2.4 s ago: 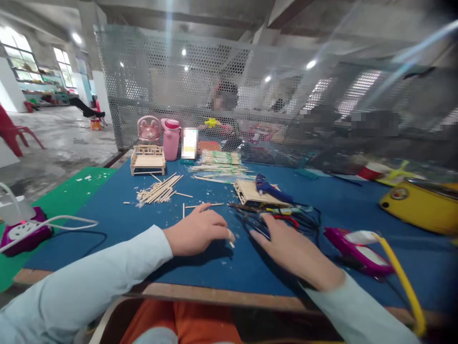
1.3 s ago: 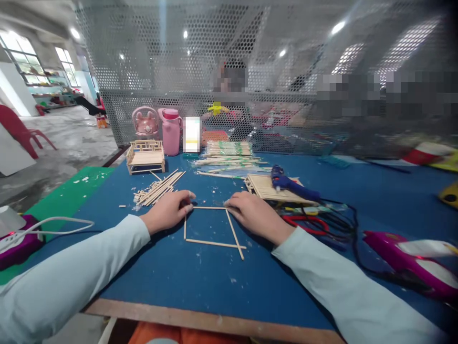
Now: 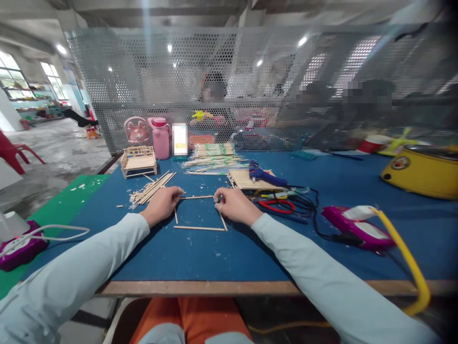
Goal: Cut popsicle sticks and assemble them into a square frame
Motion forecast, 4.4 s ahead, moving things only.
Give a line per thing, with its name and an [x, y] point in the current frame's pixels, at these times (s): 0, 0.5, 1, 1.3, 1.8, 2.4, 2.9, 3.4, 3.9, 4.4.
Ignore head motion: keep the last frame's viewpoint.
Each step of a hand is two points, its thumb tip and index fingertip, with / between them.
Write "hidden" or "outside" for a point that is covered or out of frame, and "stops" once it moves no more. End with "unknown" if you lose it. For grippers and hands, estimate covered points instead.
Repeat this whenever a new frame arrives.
short wooden stick: [176, 213] [174, 214] [171, 213] [169, 213] [168, 213] [176, 203] [186, 188] [181, 193] [183, 193] [177, 184]
short wooden stick: [222, 218] [220, 216] [220, 216] [221, 216] [223, 212] [203, 184] [199, 195] [197, 198] [197, 199] [189, 187]
left hand: [180, 197]/[184, 195] [180, 197]/[183, 196] [172, 197]/[178, 188] [172, 197]/[178, 189] [175, 210]/[173, 199] [171, 198]/[176, 196] [198, 183]/[198, 184] [197, 183]/[200, 181] [195, 185]/[194, 169] [190, 178]/[187, 167]
right hand: [221, 205]/[215, 204] [217, 205]/[212, 202] [218, 205]/[214, 202] [222, 205]/[216, 200] [222, 208]/[224, 214] [202, 178]/[204, 185] [196, 186]/[198, 192] [194, 190]/[197, 196] [194, 190]/[196, 197] [192, 191]/[192, 193]

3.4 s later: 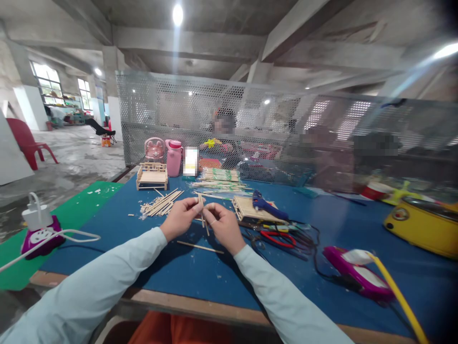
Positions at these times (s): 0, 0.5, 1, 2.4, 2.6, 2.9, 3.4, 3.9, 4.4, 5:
short wooden stick: [201, 211] [201, 211] [197, 203] [205, 216] [205, 216] [204, 218] [200, 205] [204, 216] [206, 215] [201, 210]
short wooden stick: [205, 218] [206, 219] [200, 207] [207, 216] [208, 216] [206, 218] [201, 206] [206, 216] [207, 216] [203, 210]
left hand: [207, 205]/[209, 203] [204, 205]/[204, 191] [201, 198]/[198, 188] [202, 220]/[203, 226] [201, 222]/[201, 228] [200, 222]/[202, 230] [206, 209]/[205, 214] [210, 217]/[210, 223] [210, 218]/[210, 223] [206, 210]/[207, 216]
right hand: [202, 210]/[204, 216] [202, 210]/[203, 217] [200, 211]/[200, 212] [212, 218]/[209, 224] [211, 218]/[209, 225] [213, 219]/[208, 224] [210, 207]/[206, 205] [205, 210]/[204, 216] [209, 209]/[205, 211] [255, 254]/[260, 253]

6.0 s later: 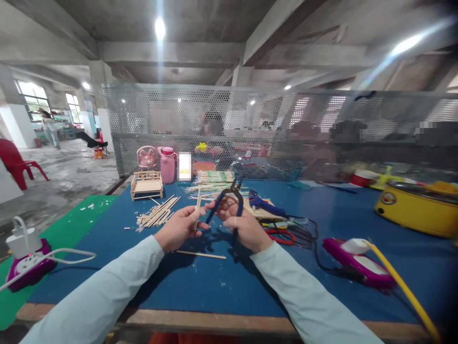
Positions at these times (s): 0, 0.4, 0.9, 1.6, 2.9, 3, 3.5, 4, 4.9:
short wooden stick: [198, 207] [200, 212] [201, 217] [196, 214] [179, 247] [179, 245] [182, 242] stops
short wooden stick: [199, 207] [202, 212] [202, 217] [197, 214] [177, 247] [176, 245] [177, 243] [176, 239] [176, 239]
dark-handled cutting pliers: [230, 199] [221, 211] [222, 217] [238, 194] [250, 249] [251, 248] [244, 234] stops
left hand: [207, 210]/[206, 214] [208, 218]/[205, 224] [208, 221]/[205, 228] [203, 215]/[204, 220] [179, 236]/[184, 242] [178, 237]/[186, 242] [168, 237]/[189, 232] [181, 214]/[181, 217] [176, 218]/[179, 216]
right hand: [225, 226]/[209, 198] [232, 228]/[212, 206] [232, 230]/[210, 216] [244, 206]/[238, 194] [248, 258]/[246, 235] [249, 258]/[248, 236] [221, 270]/[209, 248] unknown

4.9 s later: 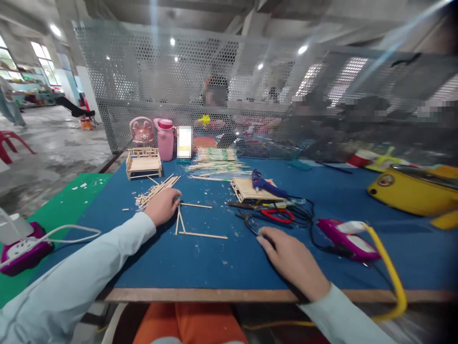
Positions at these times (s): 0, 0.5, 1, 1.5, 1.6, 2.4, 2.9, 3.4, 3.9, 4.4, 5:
short wooden stick: [182, 220] [182, 220] [182, 220] [182, 220] [182, 220] [182, 220] [182, 220] [184, 217] [180, 207] [185, 220] [189, 214]
short wooden stick: [177, 220] [178, 220] [175, 222] [167, 214] [167, 212] [175, 194] [222, 214] [218, 224] [219, 221] stops
left hand: [178, 199]/[181, 197] [180, 216]/[178, 204] [172, 216]/[175, 215] [167, 215]/[169, 211] [167, 215]/[170, 211] [176, 205]/[177, 205] [194, 207]/[188, 207] [185, 216]/[182, 205] [204, 234]/[198, 234] [188, 208]/[187, 209] [179, 202]/[182, 201]
right hand: [263, 238]/[259, 238] [206, 205]/[205, 206] [205, 237]/[206, 236] [205, 232]/[205, 237] [203, 230]/[203, 235] [204, 213]/[206, 220] [219, 200]/[229, 213] [215, 210]/[223, 220] [214, 207]/[221, 217] [214, 205]/[218, 213] [213, 204]/[212, 208]

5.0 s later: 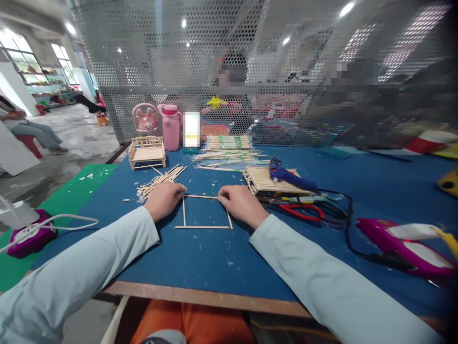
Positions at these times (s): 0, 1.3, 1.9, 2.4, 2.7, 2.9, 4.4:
long wooden stick: [203, 227] [210, 230] [218, 232] [218, 232] [209, 233] [206, 233] [198, 228]
left hand: [181, 194]/[185, 193] [205, 233]/[199, 235] [214, 230]/[208, 232] [213, 228]/[208, 228] [174, 188]/[180, 184] [176, 192]/[182, 189] [182, 204]/[181, 183]
right hand: [220, 196]/[219, 201] [227, 208]/[233, 214] [227, 211]/[232, 217] [224, 212]/[232, 218] [227, 212]/[238, 214] [224, 233]/[232, 227] [209, 228]/[214, 234]

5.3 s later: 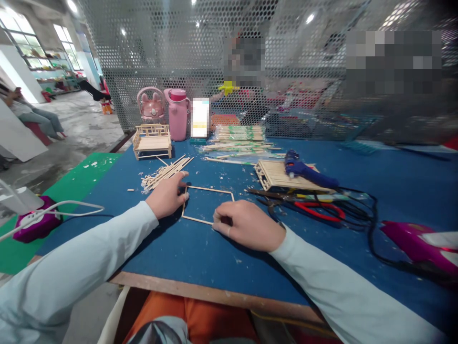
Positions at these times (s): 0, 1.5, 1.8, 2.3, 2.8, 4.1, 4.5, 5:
long wooden stick: [204, 222] [211, 226] [212, 226] [212, 226] [211, 224] [220, 223] [215, 224] [215, 224]
left hand: [185, 196]/[189, 175] [187, 195]/[189, 176] [186, 192]/[185, 181] [186, 225]/[187, 218] [186, 220]/[184, 223] [199, 211]/[194, 211] [185, 207]/[187, 207] [188, 213]/[186, 194]
right hand: [214, 224]/[220, 229] [237, 230]/[248, 222] [248, 209]/[260, 209] [240, 233]/[239, 228] [236, 226]/[244, 234] [241, 216]/[246, 222] [243, 228]/[243, 225] [248, 209]/[251, 216]

